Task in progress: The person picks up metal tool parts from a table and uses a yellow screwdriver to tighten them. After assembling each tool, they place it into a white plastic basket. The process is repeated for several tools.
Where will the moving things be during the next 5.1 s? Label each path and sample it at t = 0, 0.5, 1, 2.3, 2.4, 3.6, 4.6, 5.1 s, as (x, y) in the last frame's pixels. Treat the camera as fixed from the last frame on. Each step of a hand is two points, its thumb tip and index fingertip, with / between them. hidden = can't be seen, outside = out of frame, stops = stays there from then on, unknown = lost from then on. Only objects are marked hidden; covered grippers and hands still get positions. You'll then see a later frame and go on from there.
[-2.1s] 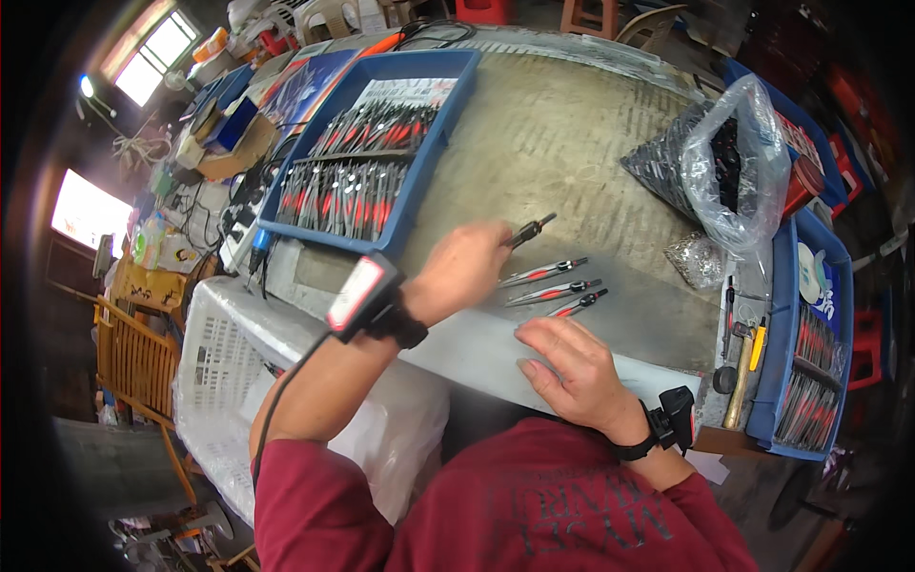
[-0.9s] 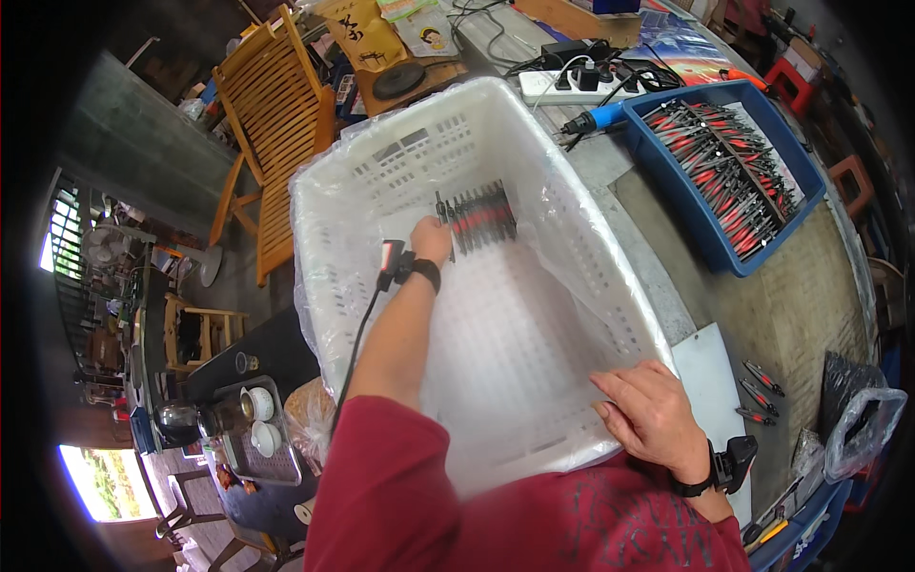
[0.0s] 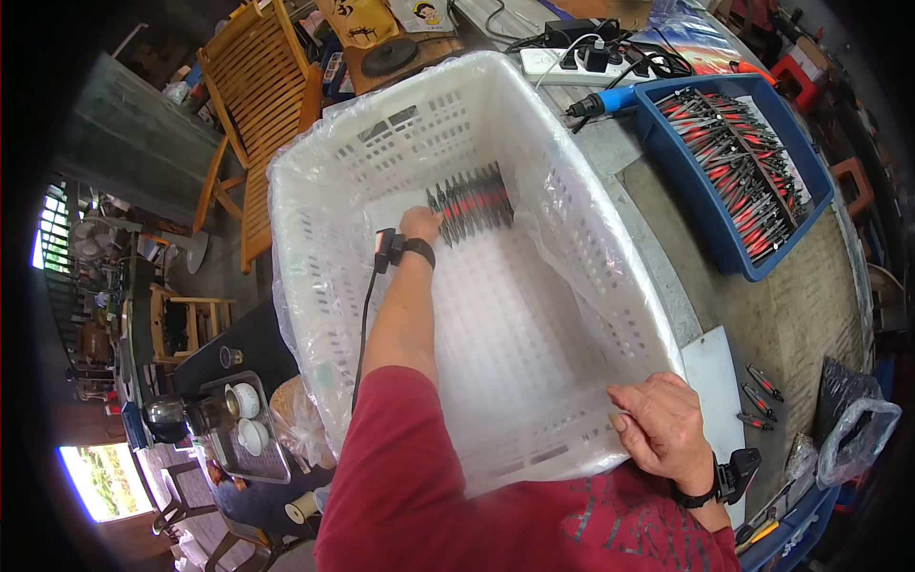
metal drawing compass with red grip: (763, 382) (763, 382) (763, 382) (774, 375) (783, 374) (434, 219) stops
left hand: (435, 212)/(429, 219) (439, 213)/(431, 219) (432, 195)/(424, 202) (763, 370)/(762, 361) (771, 366)/(770, 357) (435, 215)/(430, 225) (432, 213)/(427, 219) (427, 212)/(422, 214)
right hand: (618, 416)/(618, 395) (618, 416)/(619, 395) (624, 420)/(624, 404) (716, 503)/(729, 496) (716, 501)/(728, 495) (647, 420)/(644, 409) unknown

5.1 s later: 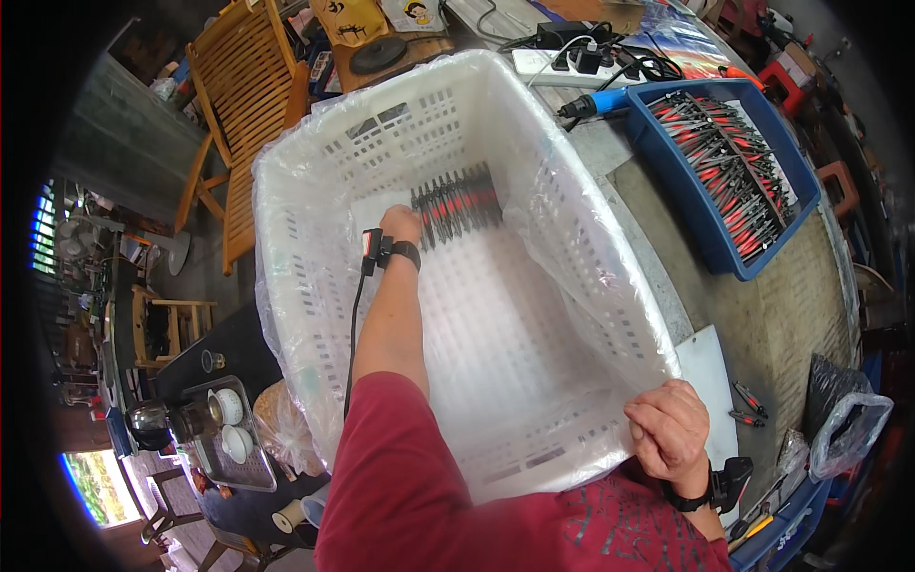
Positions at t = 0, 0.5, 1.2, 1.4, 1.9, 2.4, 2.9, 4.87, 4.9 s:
metal drawing compass with red grip: (749, 399) (749, 399) (749, 399) (749, 399) (769, 391) (441, 153) (411, 221) stops
left hand: (412, 213)/(407, 216) (413, 206)/(403, 210) (746, 321)/(730, 320) (757, 384)/(755, 374) (760, 388)/(759, 377) (446, 154)/(439, 162) (407, 223)/(404, 227) stops
right hand: (636, 424)/(634, 409) (638, 425)/(638, 413) (699, 492)/(710, 487) (712, 504)/(726, 500) (714, 499)/(728, 493) (664, 434)/(673, 410) (616, 419)/(616, 402) (619, 423)/(618, 410) (619, 423)/(619, 410)

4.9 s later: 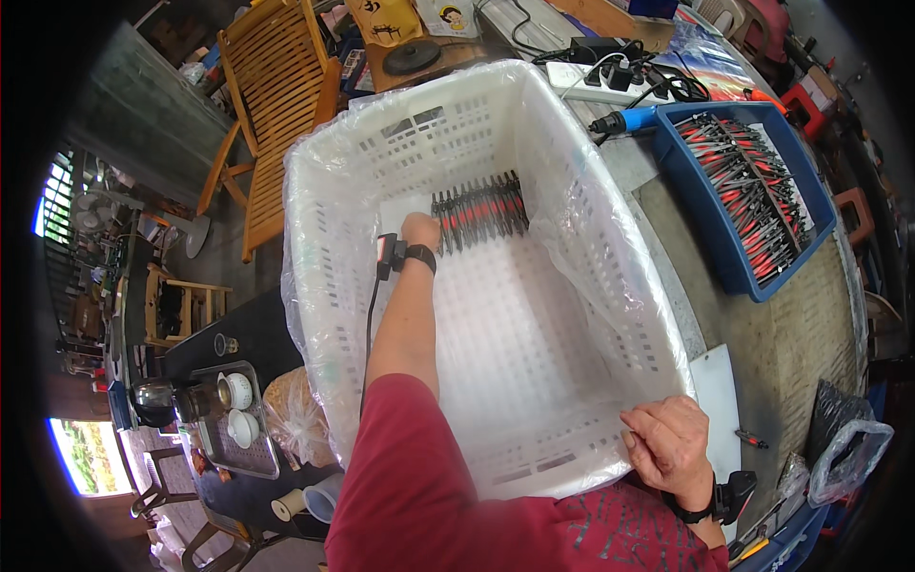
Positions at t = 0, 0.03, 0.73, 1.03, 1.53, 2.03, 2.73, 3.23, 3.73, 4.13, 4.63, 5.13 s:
metal drawing compass with red grip: (751, 438) (751, 438) (751, 438) (751, 438) (754, 440) (777, 454) (751, 442) (749, 443) (749, 462) (742, 461) (650, 187) (428, 220)
left hand: (434, 221)/(432, 230) (434, 220)/(431, 229) (448, 211)/(434, 219) (557, 245)/(529, 260) (754, 432)/(752, 421) (781, 461)/(774, 457) (750, 459)/(745, 453) (743, 461)/(737, 450) (754, 497)/(751, 474) (744, 480)/(736, 479) (651, 194)/(650, 193) (431, 215)/(423, 221)
right hand: (630, 433)/(631, 420) (631, 433)/(631, 420) (654, 461)/(658, 450) (677, 501)/(688, 494) (724, 508)/(731, 507) (749, 470)/(748, 463) (720, 464)/(720, 466) (728, 468)/(727, 474) (717, 487)/(712, 476) (704, 485)/(702, 464) (713, 467)/(713, 435) (652, 446)/(651, 432)

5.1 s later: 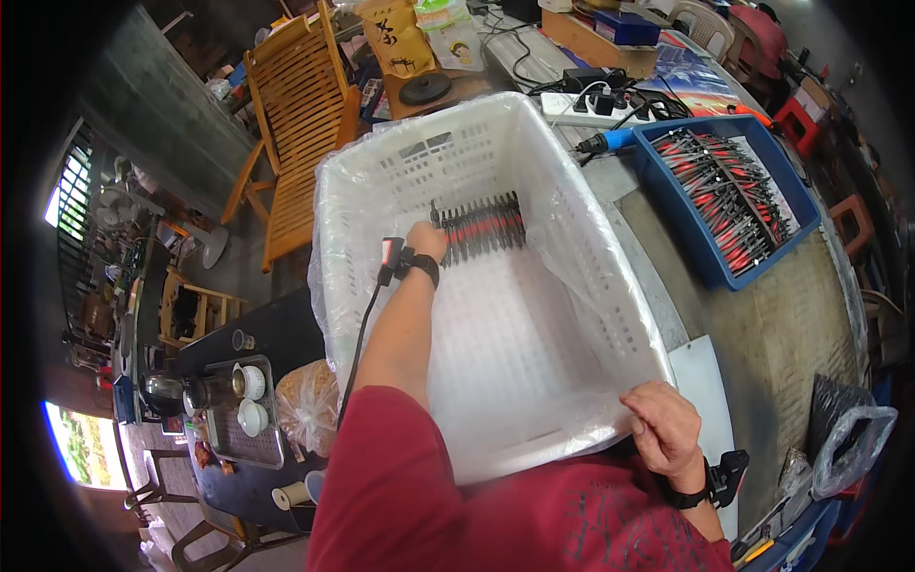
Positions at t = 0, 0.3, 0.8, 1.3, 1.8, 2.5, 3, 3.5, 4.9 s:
left hand: (441, 230)/(434, 237) (442, 240)/(435, 246) (441, 240)/(432, 243) (441, 240)/(433, 243) (426, 245)/(421, 238) (423, 251)/(415, 243) (420, 250)/(408, 244) (418, 246)/(403, 239) (678, 232)/(686, 233)
right hand: (634, 418)/(631, 402) (627, 421)/(622, 406) (627, 425)/(622, 408) (627, 426)/(623, 407) (626, 426)/(623, 407) (628, 428)/(623, 408) (630, 428)/(626, 410) (628, 428)/(624, 411) (745, 520)/(756, 518)

